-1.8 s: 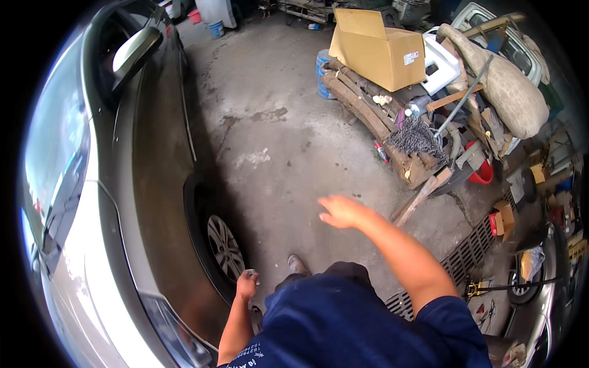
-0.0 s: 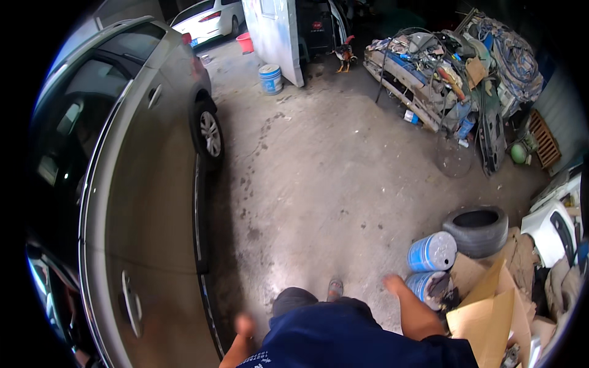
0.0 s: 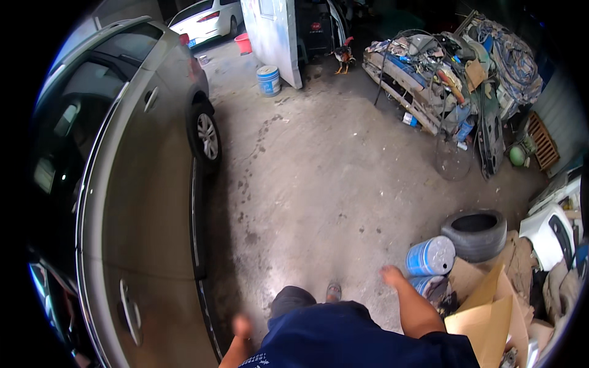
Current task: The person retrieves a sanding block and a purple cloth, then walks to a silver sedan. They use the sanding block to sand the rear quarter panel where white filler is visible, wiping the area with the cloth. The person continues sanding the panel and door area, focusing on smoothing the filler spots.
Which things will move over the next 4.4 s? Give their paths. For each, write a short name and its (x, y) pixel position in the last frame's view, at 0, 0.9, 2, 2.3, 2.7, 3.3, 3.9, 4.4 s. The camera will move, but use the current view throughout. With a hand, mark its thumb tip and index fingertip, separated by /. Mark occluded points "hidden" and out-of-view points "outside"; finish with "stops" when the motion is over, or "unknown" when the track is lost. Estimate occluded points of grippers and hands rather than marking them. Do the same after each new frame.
left hand: (252, 316)/(253, 319) (224, 157)/(223, 161) (217, 84)/(217, 85) (214, 69)/(214, 71) (209, 68)/(209, 69) (200, 65)/(198, 68) (195, 58)/(195, 59) (190, 51)/(191, 52)
right hand: (377, 275)/(380, 269) (331, 182)/(328, 184) (286, 93)/(284, 96) (264, 60)/(266, 62) (255, 58)/(256, 59) (249, 52)/(249, 52) (239, 42)/(239, 44) (230, 33)/(232, 35)

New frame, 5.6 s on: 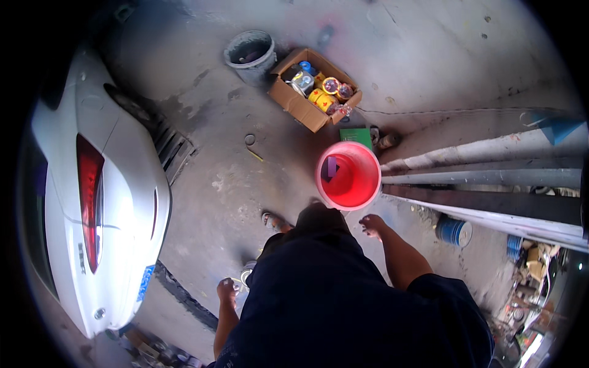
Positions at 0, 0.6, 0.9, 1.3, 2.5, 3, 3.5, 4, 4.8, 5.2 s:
dark gray sandpaper sheet: (326, 171) (326, 171) hidden hidden (357, 179) (399, 265) (438, 320) (455, 306) (405, 287) (348, 318)
left hand: (231, 279)/(230, 276) (217, 257)/(216, 256) (224, 278)/(222, 276) (227, 266)/(225, 267) (222, 238)/(221, 238) (358, 261)/(389, 258) (433, 313)/(429, 310) (454, 304)/(450, 300) (402, 284)/(399, 276) (342, 319)/(339, 309)
right hand: (357, 224)/(357, 222) (323, 185)/(323, 186) (318, 177)/(321, 176) (318, 172)/(323, 170) (360, 195)/(362, 193) (401, 272)/(404, 266) (433, 325)/(433, 319) (449, 310)/(445, 309) (416, 273)/(412, 276) (359, 302)/(359, 302)

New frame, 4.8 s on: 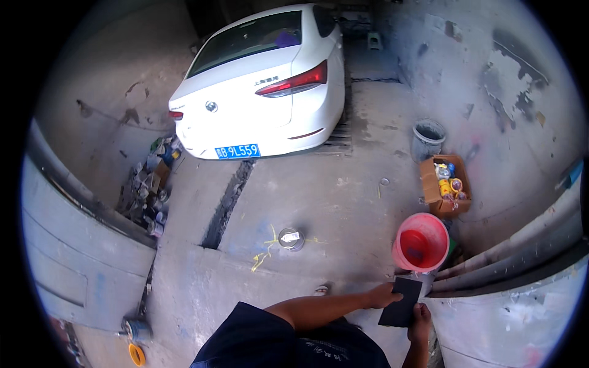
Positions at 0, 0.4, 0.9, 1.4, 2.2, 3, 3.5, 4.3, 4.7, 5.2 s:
dark gray sandpaper sheet: (401, 303) (344, 266) (309, 223) (318, 165) (273, 201) (348, 201) (389, 212) (423, 260) (436, 326) outside
purple cloth: (287, 39) (287, 39) (287, 39) (287, 39) (287, 39) (280, 42) (255, 37) (302, 205) (270, 323) outside
left hand: (403, 296)/(404, 293) (338, 259)/(343, 257) (302, 214)/(308, 215) (312, 158)/(314, 159) (269, 197)/(267, 202) (347, 200)/(347, 208) (387, 213)/(394, 221) (425, 262)/(427, 263) (444, 323)/(439, 320) outside
right hand: (419, 304)/(412, 309) (363, 264)/(359, 271) (331, 230)/(330, 239) (341, 171)/(340, 177) (321, 82)/(320, 83) (280, 47)/(276, 43) (259, 35)/(250, 35) (303, 206)/(297, 207) (269, 330)/(262, 334) outside

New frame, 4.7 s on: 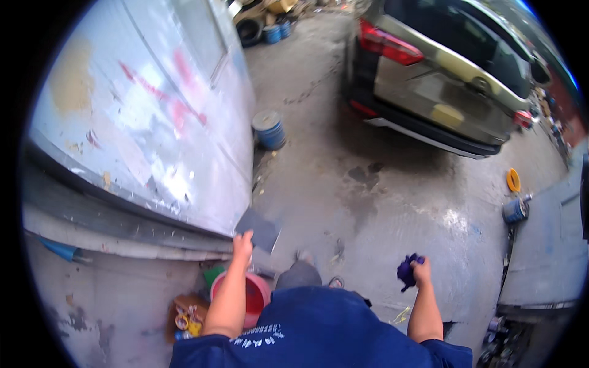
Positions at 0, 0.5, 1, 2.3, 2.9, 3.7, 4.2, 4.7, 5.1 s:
dark gray sandpaper sheet: (259, 230) (268, 123) (286, 70) (285, 16) (291, 7) (311, 4) outside outside outside
purple cloth: (409, 271) (379, 184) (337, 90) (292, 13) (294, 7) (306, 5) outside outside outside
left hand: (250, 230)/(253, 234) (255, 125)/(264, 127) (278, 73)/(286, 70) (287, 17)/(292, 16) (290, 8)/(294, 7) (309, 2)/(312, 3) outside outside outside
right hand: (410, 264)/(417, 258) (386, 172)/(391, 172) (343, 84)/(343, 84) (292, 13)/(292, 12) (295, 6)/(296, 7) (308, 11)/(307, 12) outside outside outside

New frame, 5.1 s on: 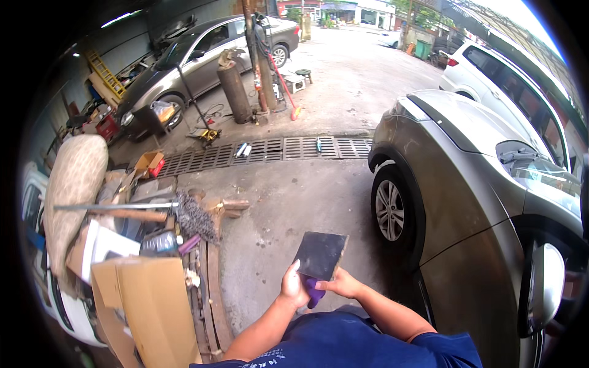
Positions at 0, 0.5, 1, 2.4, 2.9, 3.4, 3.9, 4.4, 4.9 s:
dark gray sandpaper sheet: (320, 255) (296, 156) (292, 117) (305, 91) (310, 77) (315, 74) (309, 55) (310, 38) (291, 35)
purple cloth: (315, 291) (349, 172) (353, 108) (354, 75) (355, 66) (344, 51) (333, 46) (312, 36) (294, 34)
left hand: (297, 260)/(316, 256) (283, 151)/(290, 152) (287, 114)/(287, 116) (305, 89)/(302, 92) (310, 76)/(307, 78) (314, 73)/(310, 75) (308, 54)/(306, 56) (310, 37)/(308, 37) (294, 35)/(291, 35)
right hand: (315, 285)/(314, 265) (355, 169)/(350, 165) (362, 101)/(351, 106) (354, 71)/(352, 75) (355, 63)/(352, 66) (343, 49)/(342, 52) (332, 44)/(331, 47) (313, 34)/(311, 38) (294, 32)/(291, 36)

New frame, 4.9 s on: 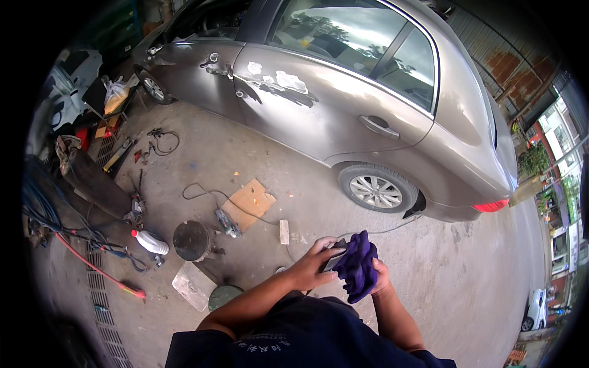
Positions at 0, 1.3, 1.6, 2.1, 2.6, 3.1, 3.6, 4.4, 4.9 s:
dark gray sandpaper sheet: (334, 257) (310, 107) (312, 104) (311, 98) (310, 93) (285, 78) (287, 79) (279, 83) (281, 92)
purple cloth: (357, 266) (328, 65) stops
left hand: (333, 276)/(341, 249) (323, 102)/(309, 96) (326, 100)/(310, 93) (320, 89)/(304, 84) (319, 84)/(303, 81) (302, 74)/(285, 72) (301, 74)/(283, 71) (288, 74)/(272, 76) (288, 81)/(273, 84)
right hand: (376, 260)/(350, 248) (333, 69)/(327, 56) stops

